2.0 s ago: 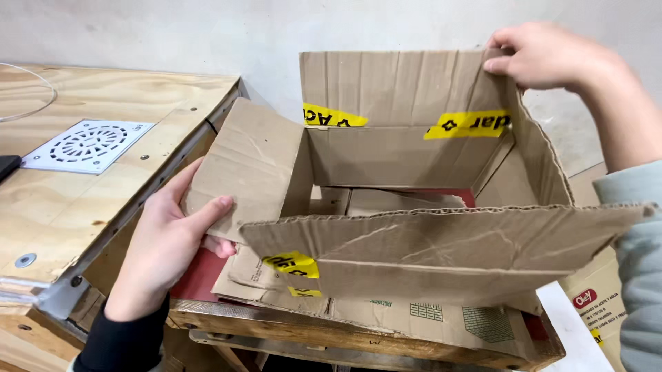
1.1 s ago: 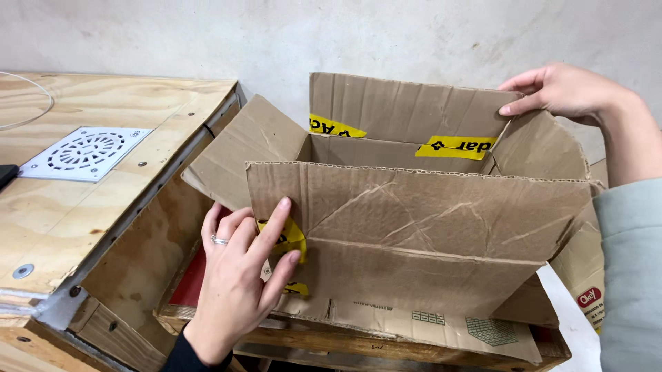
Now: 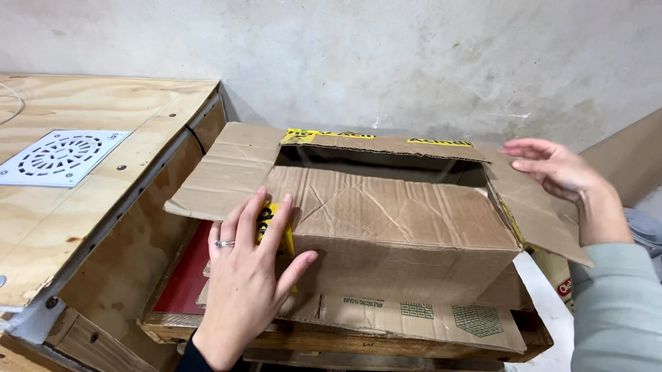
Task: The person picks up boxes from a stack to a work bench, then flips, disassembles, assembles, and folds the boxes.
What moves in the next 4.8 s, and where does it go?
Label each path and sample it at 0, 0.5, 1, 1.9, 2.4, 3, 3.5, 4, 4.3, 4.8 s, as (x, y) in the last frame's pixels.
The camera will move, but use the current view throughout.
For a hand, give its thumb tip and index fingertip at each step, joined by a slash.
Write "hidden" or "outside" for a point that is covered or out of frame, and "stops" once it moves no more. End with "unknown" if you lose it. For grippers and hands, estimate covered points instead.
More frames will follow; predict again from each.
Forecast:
brown cardboard box with yellow tape and black print: (388, 212) (384, 212) (383, 215) (384, 211) (385, 206) (379, 212) (385, 218) (389, 212) (416, 178) (404, 166)
left hand: (314, 254)/(289, 200) (313, 247)/(293, 207) (315, 244)/(297, 208) (317, 247)/(299, 213) (334, 249)/(346, 226) (326, 152)/(325, 151) (342, 170)/(346, 162) (264, 147)/(285, 167) (295, 195)/(301, 142) (255, 254)/(254, 192)
right hand: (515, 165)/(505, 145) (496, 136)/(481, 120) (433, 199)/(438, 154) (436, 87)/(452, 100) (417, 185)/(406, 164) (358, 196)/(360, 170) (372, 187)/(366, 162) (477, 149)/(480, 152) (545, 152)/(509, 156) (517, 243)/(540, 185)

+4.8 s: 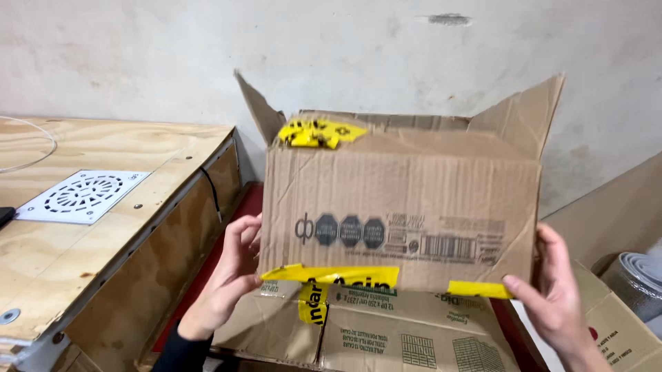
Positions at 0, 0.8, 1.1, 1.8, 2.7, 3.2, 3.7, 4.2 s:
brown cardboard box with yellow tape and black print: (401, 202) (383, 256) (379, 246) (374, 254) (375, 255) (380, 246) (391, 245) (514, 215)
left hand: (263, 280)/(265, 222) (287, 290)/(275, 264) (284, 288)/(276, 268) (288, 282)/(278, 243) (297, 202)/(295, 191) (325, 220)/(343, 206) (287, 191)/(314, 213) (443, 191)/(444, 150)
right hand: (513, 277)/(531, 221) (456, 232)/(442, 223) (443, 145)/(435, 139) (433, 210)/(431, 187) (347, 246)/(350, 205) (352, 240)/(341, 194) (491, 204)/(487, 200) (620, 287)/(596, 266)

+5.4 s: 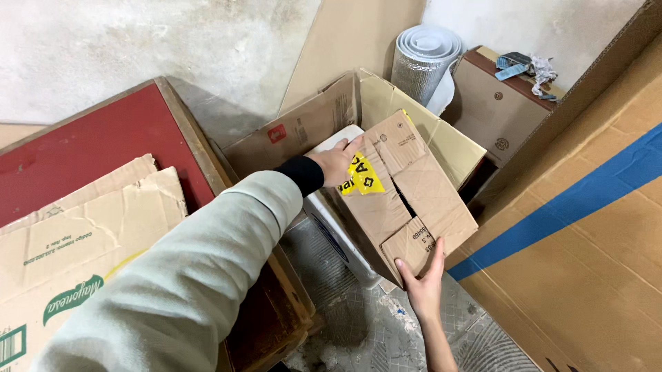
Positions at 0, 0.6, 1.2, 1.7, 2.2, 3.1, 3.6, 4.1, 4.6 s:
brown cardboard box with yellow tape and black print: (401, 196) (391, 188) (359, 214) stops
CadaDia mayonnaise cardboard box: (72, 263) (72, 263) (72, 263) (127, 307) (100, 324) (51, 265) outside (111, 241) (125, 250)
left hand: (346, 173)/(361, 135) (329, 211)/(331, 207) outside outside outside unknown
right hand: (397, 261)/(442, 237) (381, 222)/(417, 202) (301, 283)/(296, 235) outside/(211, 269) outside/(180, 281) (100, 175)/(63, 148) outside outside/(13, 126) outside

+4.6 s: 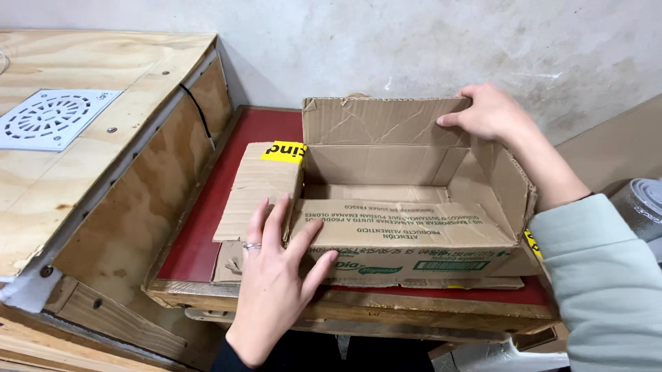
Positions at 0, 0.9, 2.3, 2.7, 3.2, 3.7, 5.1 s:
CadaDia mayonnaise cardboard box: (393, 202) (388, 206) (388, 203) (393, 199) (414, 154) (386, 187) (380, 187)
left hand: (333, 253)/(319, 221) (357, 210)/(371, 204) (314, 166)/(331, 156) (304, 161)/(294, 157) (311, 195)/(270, 114) (296, 215)/(284, 173) (297, 230)/(290, 209)
right hand: (437, 121)/(453, 104) (367, 209)/(356, 193) (401, 204)/(387, 193) (492, 160)/(488, 156) (577, 161)/(555, 124) (485, 246)/(547, 186) (429, 99)/(455, 74)

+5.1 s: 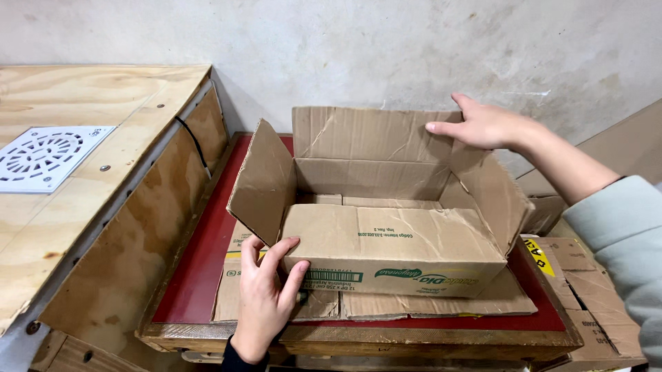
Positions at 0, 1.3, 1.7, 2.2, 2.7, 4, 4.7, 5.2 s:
CadaDia mayonnaise cardboard box: (383, 212) (377, 227) (375, 230) (375, 224) (385, 219) (627, 240) (601, 290) (599, 291)
left hand: (302, 263)/(295, 241) (303, 196)/(312, 202) (274, 185)/(284, 189) (292, 184)/(314, 183) (289, 203)/(281, 182) (298, 250)/(302, 231) (303, 253)/(306, 237) (252, 272)/(243, 246)
right hand: (429, 125)/(452, 99) (355, 231)/(354, 201) (369, 233)/(360, 208) (378, 223)/(363, 200) (463, 199)/(468, 169) outside (643, 334)/outside (610, 285)/(610, 265)

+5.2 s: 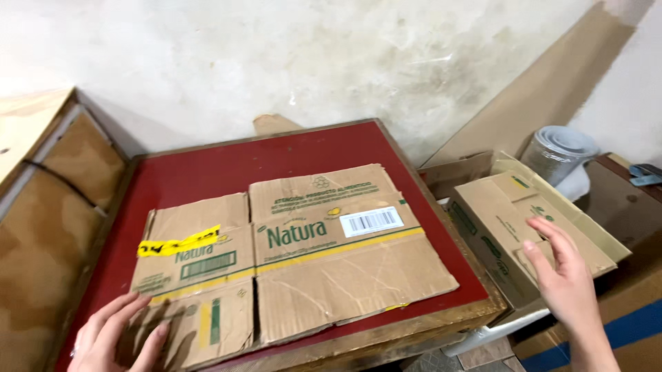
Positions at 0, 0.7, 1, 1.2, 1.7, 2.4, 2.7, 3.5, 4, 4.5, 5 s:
Natura cardboard box: (290, 253) (279, 259) (264, 253) (285, 252) (234, 233) (304, 223) (298, 238) (292, 256) (284, 273) (292, 279) (288, 287)
left hand: (166, 326)/(148, 299) (143, 365)/(150, 326) (79, 371)/(94, 334) (114, 366)/(110, 325) outside (78, 337)/(110, 304) (96, 349)/(117, 312) (238, 348)/(202, 310) (241, 351)/(213, 314) (231, 320)/(252, 301) (170, 289)/(179, 280)
right hand: (527, 246)/(525, 224) (411, 290)/(400, 232) (435, 171)/(415, 153) (421, 111)/(428, 106) (344, 66)/(363, 57) (370, 107)/(388, 104) (352, 130)/(365, 116) (334, 140)/(352, 143) (337, 228)/(341, 189) (276, 289)/(268, 250) (276, 300)/(257, 261)

